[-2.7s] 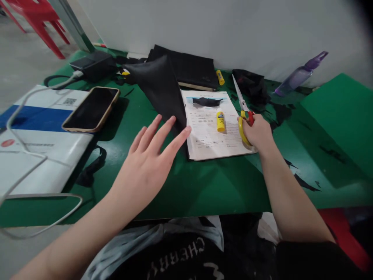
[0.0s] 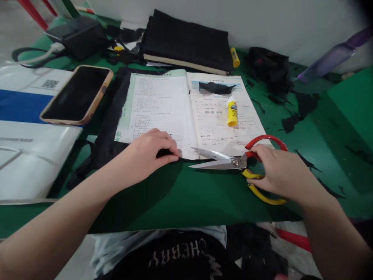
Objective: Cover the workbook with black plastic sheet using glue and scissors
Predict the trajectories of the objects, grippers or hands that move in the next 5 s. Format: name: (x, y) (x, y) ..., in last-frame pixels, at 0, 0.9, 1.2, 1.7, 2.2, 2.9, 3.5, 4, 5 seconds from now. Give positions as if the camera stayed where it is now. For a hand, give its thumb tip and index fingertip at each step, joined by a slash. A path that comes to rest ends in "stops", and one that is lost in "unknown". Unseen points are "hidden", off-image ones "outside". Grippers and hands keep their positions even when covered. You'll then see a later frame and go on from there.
scissors with red and yellow handles: (239, 163) (235, 166) (234, 164) (232, 165) (231, 165) (236, 162) (233, 159) (232, 159) (253, 159)
left hand: (180, 156)/(178, 158) (176, 156)/(176, 158) (176, 156)/(176, 159) (176, 155)/(175, 159) (176, 155)/(174, 159) (174, 158)/(174, 161) (174, 160)/(173, 164) (173, 158)/(173, 161) (174, 156)/(174, 159)
right hand: (247, 175)/(251, 157) (245, 171)/(251, 162) (245, 171)/(249, 160) (244, 170)/(248, 160) (242, 171)/(246, 161) (247, 165)/(252, 158) (242, 159)/(247, 153) (241, 160)/(249, 156) (251, 175)/(264, 156)

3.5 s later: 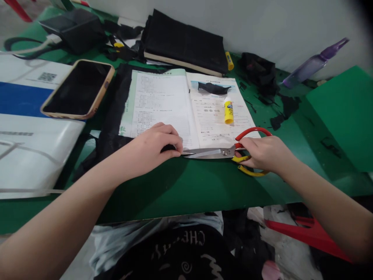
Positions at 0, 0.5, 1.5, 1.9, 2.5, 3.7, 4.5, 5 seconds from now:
scissors with red and yellow handles: (230, 152) (229, 153) (248, 152) (238, 164) (224, 162) (217, 160) (219, 160) (222, 160)
thin sliver of black plastic: hidden hidden hidden hidden hidden (186, 154) (187, 149) (182, 130)
left hand: (179, 152)/(178, 156) (179, 151)/(178, 154) (179, 149)/(178, 152) (179, 150)/(178, 153) (179, 150)/(179, 154) (180, 149)/(180, 153) (180, 148)/(180, 152) (175, 134)/(175, 137)
right hand: (238, 152)/(242, 147) (237, 153)/(244, 149) (246, 166)/(257, 149) (240, 176)/(251, 159) (227, 175)/(240, 161) (221, 175)/(231, 156) (223, 173)/(233, 159) (225, 174)/(237, 163)

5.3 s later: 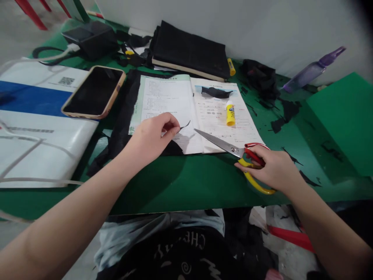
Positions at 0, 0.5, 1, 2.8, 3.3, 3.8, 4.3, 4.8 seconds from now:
scissors with red and yellow handles: (239, 152) (252, 141) (279, 124) (271, 126) stops
yellow and white glue stick: (230, 114) (230, 114) (230, 114) (245, 103) (249, 98) (246, 98) (257, 92) (249, 106)
thin sliver of black plastic: (184, 126) hidden hidden (151, 114) (151, 114) (175, 86) hidden hidden
left hand: (177, 129)/(176, 130) (159, 118)/(166, 118) (165, 121)/(172, 111) (118, 149)/(117, 141) unknown
right hand: (237, 166)/(246, 155) (247, 153)/(258, 150) (270, 139)/(286, 136) (244, 106)/(247, 107) (249, 102)/(249, 105) (244, 104)/(247, 104) (258, 90)/(253, 95) (237, 113)/(239, 112)

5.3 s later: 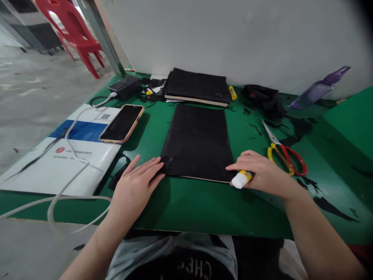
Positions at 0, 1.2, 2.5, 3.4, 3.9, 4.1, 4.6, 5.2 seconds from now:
scissors with red and yellow handles: (276, 144) (276, 144) (276, 143) (276, 133) (227, 152) (224, 155) (226, 158) (221, 168)
yellow and white glue stick: (242, 179) (235, 188) (234, 150) stops
left hand: (163, 174)/(164, 165) (156, 174)/(160, 166) (161, 182)/(160, 166) (158, 176)/(159, 156) (152, 173)/(159, 160) (148, 171)/(158, 157) (162, 167)/(173, 159) (160, 169)/(172, 166)
right hand: (236, 181)/(228, 171) (236, 178)/(234, 182) (267, 149)/(279, 150) (280, 146)/(286, 147) (232, 169)/(233, 154) (226, 172)/(229, 156) (227, 171)/(232, 159) (218, 188)/(227, 168)

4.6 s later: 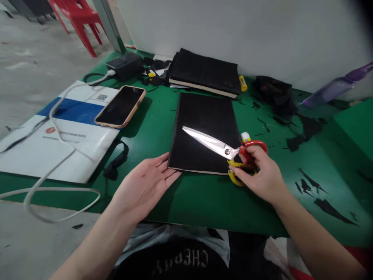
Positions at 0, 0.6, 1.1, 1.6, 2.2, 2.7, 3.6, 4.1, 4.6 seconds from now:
scissors with red and yellow handles: (232, 153) (224, 162) (215, 173) (212, 175) (208, 173) (207, 173) (205, 173) (210, 175) (229, 157)
left hand: (163, 158)/(176, 150) (162, 159)/(175, 157) (162, 159)/(175, 151) (162, 160)/(173, 157) (163, 160)/(171, 157) (163, 161)/(174, 151) (162, 160)/(175, 154) (164, 161)/(171, 161) (171, 159)/(177, 152)
right hand: (232, 167)/(239, 154) (222, 183)/(233, 163) (222, 185)/(231, 167) (221, 188)/(229, 169) (218, 186)/(227, 167) (216, 186)/(227, 167) (215, 186)/(226, 169) (220, 190)/(228, 174) (237, 169)/(240, 151)

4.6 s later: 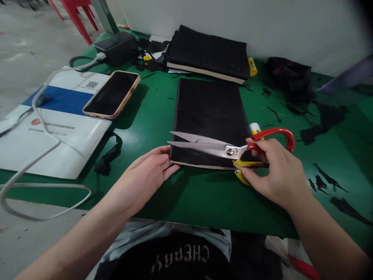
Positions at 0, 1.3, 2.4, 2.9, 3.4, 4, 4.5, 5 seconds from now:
scissors with red and yellow handles: (235, 152) (235, 165) (237, 165) (234, 165) stops
left hand: (168, 153)/(174, 145) (174, 137)/(174, 137) (173, 136)/(181, 135) (175, 137)/(181, 136) (176, 137)/(175, 140) (176, 136)/(178, 138) stops
right hand: (243, 164)/(248, 144) (242, 173)/(256, 162) (245, 178)/(257, 165) (239, 179)/(254, 164) (241, 178)/(255, 166) (243, 175)/(253, 164) (243, 176)/(251, 166) (243, 175)/(252, 167)

